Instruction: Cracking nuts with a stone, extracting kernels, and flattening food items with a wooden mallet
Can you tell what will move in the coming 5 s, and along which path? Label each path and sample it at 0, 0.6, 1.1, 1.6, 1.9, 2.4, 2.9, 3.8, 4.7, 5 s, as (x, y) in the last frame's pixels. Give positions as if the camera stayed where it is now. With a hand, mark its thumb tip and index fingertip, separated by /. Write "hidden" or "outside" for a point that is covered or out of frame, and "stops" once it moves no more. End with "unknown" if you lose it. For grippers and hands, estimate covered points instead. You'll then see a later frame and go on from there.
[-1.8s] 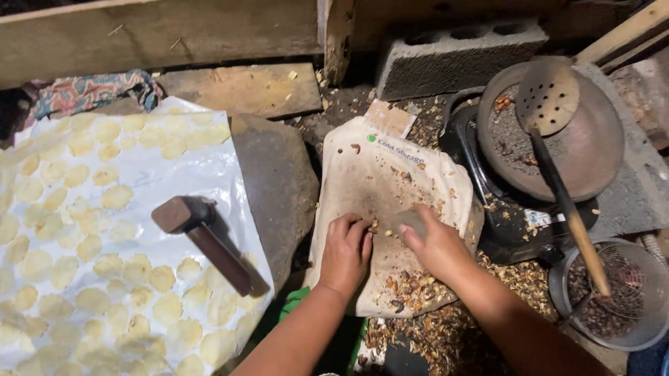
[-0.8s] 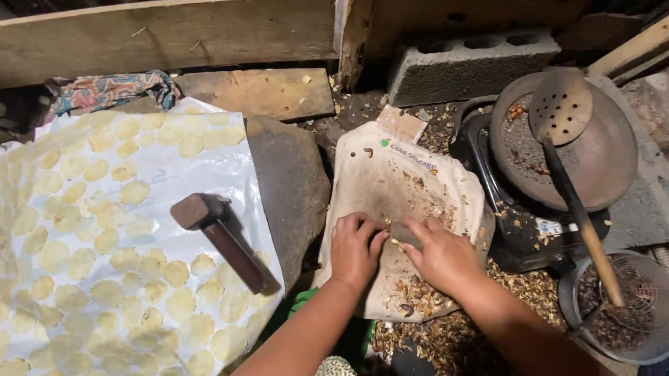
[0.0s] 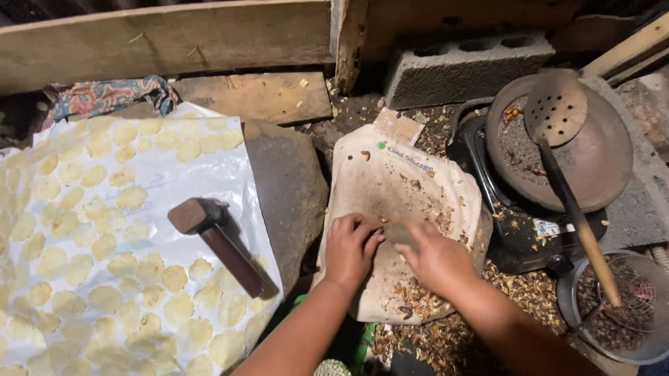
round grey stone: (400, 234) (392, 212) (390, 223) (395, 226) (402, 223) (392, 215) (368, 237) (403, 221) (393, 216) (379, 224)
left hand: (382, 238)/(378, 228) (371, 236)/(371, 226) (378, 241)/(372, 222) (367, 238)/(367, 230) (379, 238)/(371, 229) (364, 236)/(364, 227) (356, 241)/(351, 217) (371, 237)/(365, 226) (364, 238)/(374, 223) (358, 238)/(366, 220)
right hand: (404, 243)/(401, 220) (393, 225)/(395, 203) (396, 237)/(393, 211) (392, 236)/(395, 212) (400, 237)/(402, 211) (390, 230)/(392, 206) (372, 249)/(368, 224) (405, 232)/(409, 211) (399, 227)/(392, 201) (382, 231)/(379, 208)

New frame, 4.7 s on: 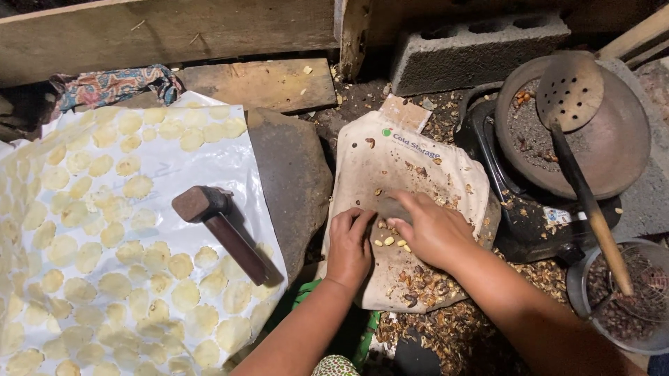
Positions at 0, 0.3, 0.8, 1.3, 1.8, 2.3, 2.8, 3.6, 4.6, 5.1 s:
round grey stone: (394, 209) (380, 216) (404, 204) (401, 215) (383, 207) (386, 209) (426, 214) (433, 209) stops
handful of pale nut kernels: (391, 242) (391, 242) (391, 242) (391, 242) (391, 242) (391, 242) (391, 242) (391, 242) (386, 241) (407, 241)
left hand: (366, 231)/(376, 216) (359, 231)/(368, 213) (373, 237)/(365, 213) (360, 227)/(370, 209) (362, 232)/(354, 204) (373, 238)/(368, 206) (318, 276)/(324, 259) (340, 326)/(337, 316) (373, 238)/(373, 230) (350, 238)/(353, 237)
right hand: (399, 219)/(393, 193) (383, 224)/(379, 201) (402, 223)/(405, 194) (395, 225)/(403, 205) (382, 222)/(383, 198) (385, 224)/(391, 202) (422, 237)/(417, 201) (418, 252)/(416, 234) (380, 244)/(379, 236) (401, 253)/(392, 244)

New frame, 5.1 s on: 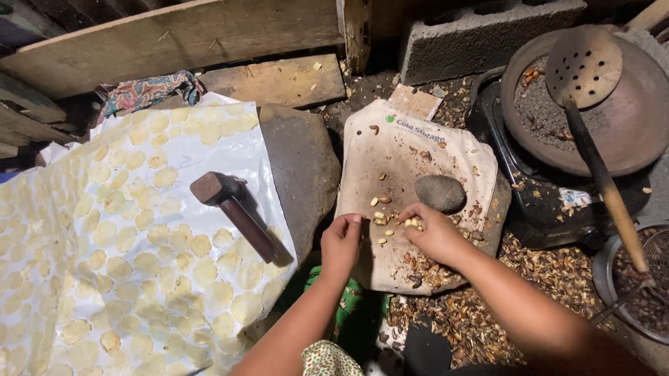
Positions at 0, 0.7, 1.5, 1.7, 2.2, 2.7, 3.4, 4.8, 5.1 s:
brown square-headed mallet: (232, 210) (232, 210) (224, 182) (229, 178) (207, 145) (174, 133) (181, 118) (181, 145) (160, 154)
handful of pale nut kernels: (413, 222) (375, 252) hidden hidden hidden hidden hidden hidden hidden
left hand: (360, 221)/(363, 221) (374, 230)/(387, 232) (208, 157)/(219, 153) (228, 150)/(233, 149) (218, 157)/(217, 150) (230, 149)/(224, 142) (196, 168)/(200, 165) (189, 176)/(186, 177) (180, 184)/(181, 179)
right hand: (408, 234)/(399, 226) (386, 241)/(371, 217) (250, 184)/(269, 177) (259, 176)/(277, 170) (231, 144)/(264, 135) (215, 137)/(244, 127) (217, 125)/(243, 128) (215, 151)/(242, 146) (195, 151)/(223, 146)

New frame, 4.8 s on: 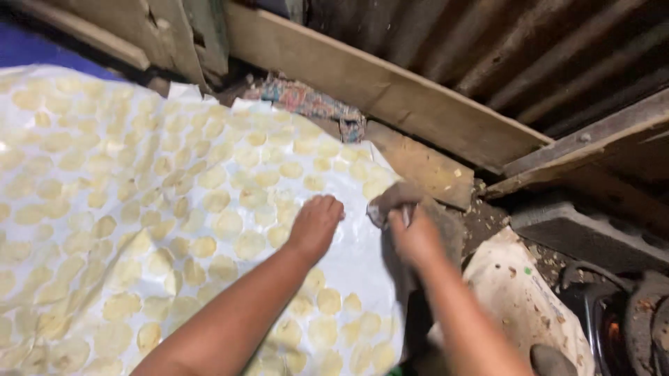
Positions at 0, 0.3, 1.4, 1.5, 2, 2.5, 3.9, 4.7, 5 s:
brown square-headed mallet: (399, 216) (392, 220) (377, 204) (384, 184) (359, 194) (360, 184) (371, 169) (353, 183) (369, 232)
left hand: (343, 221)/(337, 218) (331, 223)/(331, 218) (343, 225)/(341, 207) (343, 218)/(343, 211) (318, 194)/(323, 180) (321, 206)/(326, 199) (308, 221)/(288, 195) (307, 219)/(287, 192) (303, 216)/(282, 188)
right hand: (391, 220)/(407, 226) (384, 215)/(400, 221) (369, 204)/(388, 206) (372, 188)/(392, 192) (349, 198)/(368, 197) (348, 188)/(367, 192) (360, 176)/(381, 178) (348, 187)/(370, 187) (361, 237)/(382, 233)

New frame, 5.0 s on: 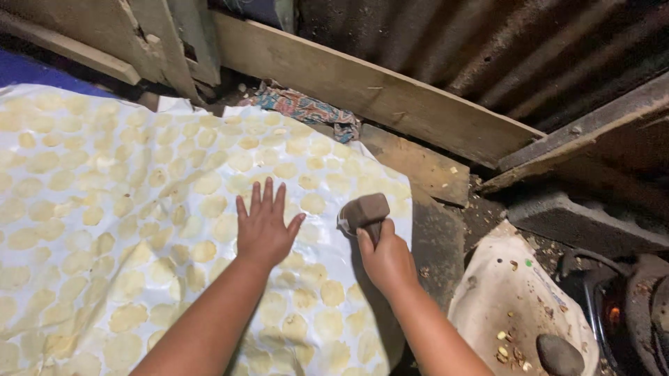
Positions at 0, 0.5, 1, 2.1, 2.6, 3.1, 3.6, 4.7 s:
brown square-headed mallet: (369, 227) (393, 263) (393, 263) (393, 263) (393, 263) (393, 263) (398, 253) (352, 198)
white plastic sheet with yellow chips: (188, 235) (188, 235) (188, 235) (184, 250) (196, 239) stops
left hand: (304, 214)/(283, 188) (338, 292)/(341, 254) outside outside outside/(239, 348) (233, 359)/(234, 322) (360, 261)/(371, 271) (313, 206)/(314, 201)
right hand: (362, 231)/(382, 228) (442, 325)/(441, 323) outside outside (504, 355)/(504, 349) (503, 325)/(503, 328) (406, 284)/(409, 272) (349, 206)/(365, 206)

